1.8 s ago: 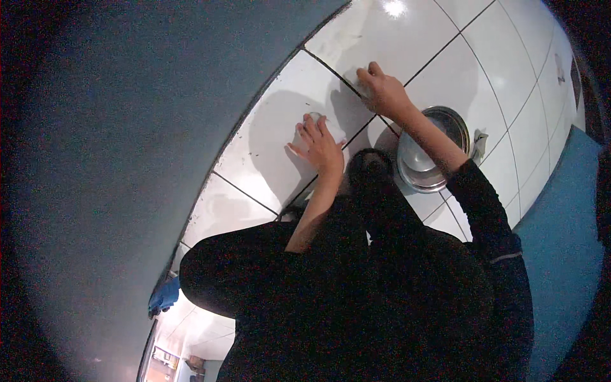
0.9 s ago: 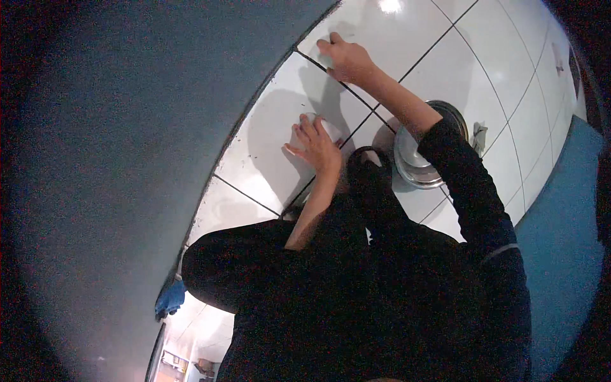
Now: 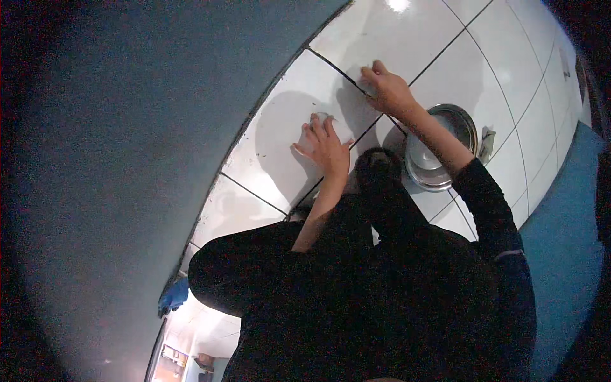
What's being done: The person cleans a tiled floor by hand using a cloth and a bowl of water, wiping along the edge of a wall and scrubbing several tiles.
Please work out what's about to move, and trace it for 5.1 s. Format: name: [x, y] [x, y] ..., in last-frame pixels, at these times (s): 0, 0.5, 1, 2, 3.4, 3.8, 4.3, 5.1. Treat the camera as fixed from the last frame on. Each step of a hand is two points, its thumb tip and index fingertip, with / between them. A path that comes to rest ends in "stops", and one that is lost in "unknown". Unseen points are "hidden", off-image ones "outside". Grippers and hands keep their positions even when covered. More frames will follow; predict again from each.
pale green cleaning cloth: [366, 81] [334, 48] [358, 72] [364, 37] [370, 58] [366, 37] [370, 61] [355, 37]
right hand: [368, 93]/[361, 68] [345, 67]/[331, 41] [360, 82]/[355, 61] [364, 48]/[368, 27] [370, 64]/[370, 43] [365, 46]/[368, 25] [369, 70]/[370, 43] [358, 45]/[359, 22]

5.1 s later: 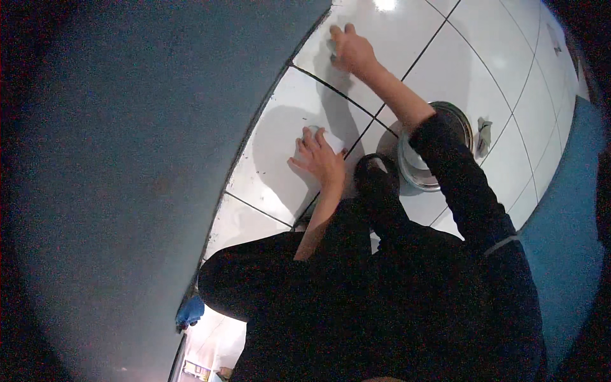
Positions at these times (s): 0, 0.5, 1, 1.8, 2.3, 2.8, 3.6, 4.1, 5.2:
pale green cleaning cloth: [333, 47] [342, 76] [330, 73] [359, 87] [364, 85] [359, 46] [369, 87] [336, 12] [375, 28]
right hand: [337, 54]/[334, 32] [345, 87]/[341, 63] [333, 77]/[327, 56] [361, 94]/[361, 70] [366, 90]/[366, 65] [362, 53]/[364, 31] [370, 89]/[368, 67] [345, 23]/[340, 3] [373, 18]/[363, 20]

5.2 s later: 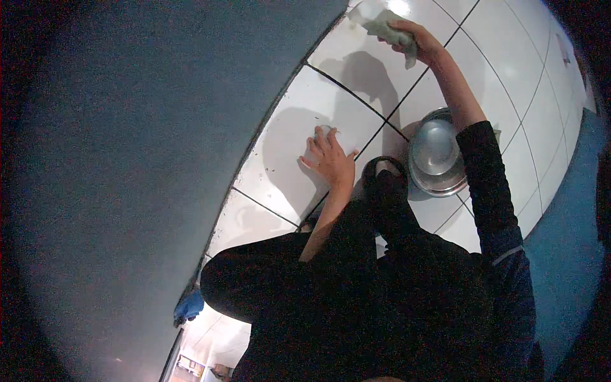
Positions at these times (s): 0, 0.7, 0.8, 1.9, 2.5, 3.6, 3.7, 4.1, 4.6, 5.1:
pale green cleaning cloth: [390, 32] [359, 19] [359, 19] [376, 27] [365, 15] [337, 20] [347, 15] [339, 21] [339, 19] [347, 13]
right hand: [389, 21]/[378, 23] [358, 28]/[365, 5] [358, 27]/[365, 5] [370, 19]/[373, 11] [362, 24]/[361, 7] [347, 22]/[353, 1] [351, 20]/outside [347, 27]/[354, 3] [346, 27]/[354, 5] [349, 18]/outside

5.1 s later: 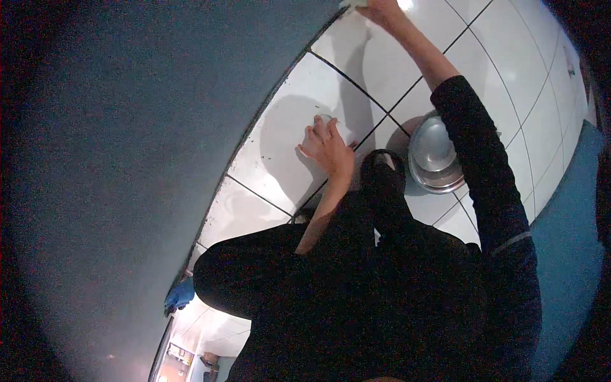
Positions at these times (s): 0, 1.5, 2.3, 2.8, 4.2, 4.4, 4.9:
pale green cleaning cloth: [354, 3] [343, 12] [338, 21] [349, 9] [311, 47] [322, 28] [308, 50]
right hand: [356, 9]/outside [347, 22]/outside [344, 20]/outside [352, 14]/outside [323, 45]/[333, 13] [325, 36]/[335, 8] [318, 49]/[323, 20]

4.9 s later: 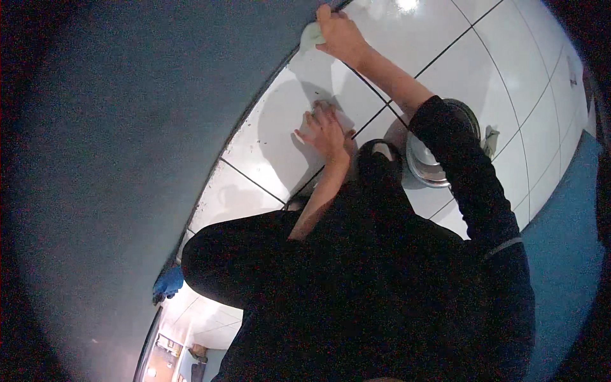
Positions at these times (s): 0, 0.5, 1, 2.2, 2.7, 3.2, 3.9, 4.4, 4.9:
pale green cleaning cloth: [313, 35] [337, 46] outside hidden hidden hidden hidden hidden hidden
right hand: [323, 36]/[331, 7] [336, 52]/[353, 28] outside outside outside outside outside outside outside

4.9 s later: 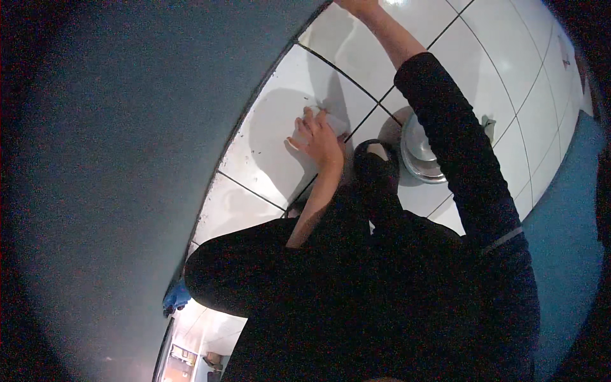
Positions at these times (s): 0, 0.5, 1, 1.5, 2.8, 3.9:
right hand: outside outside outside outside outside [310, 6]/outside

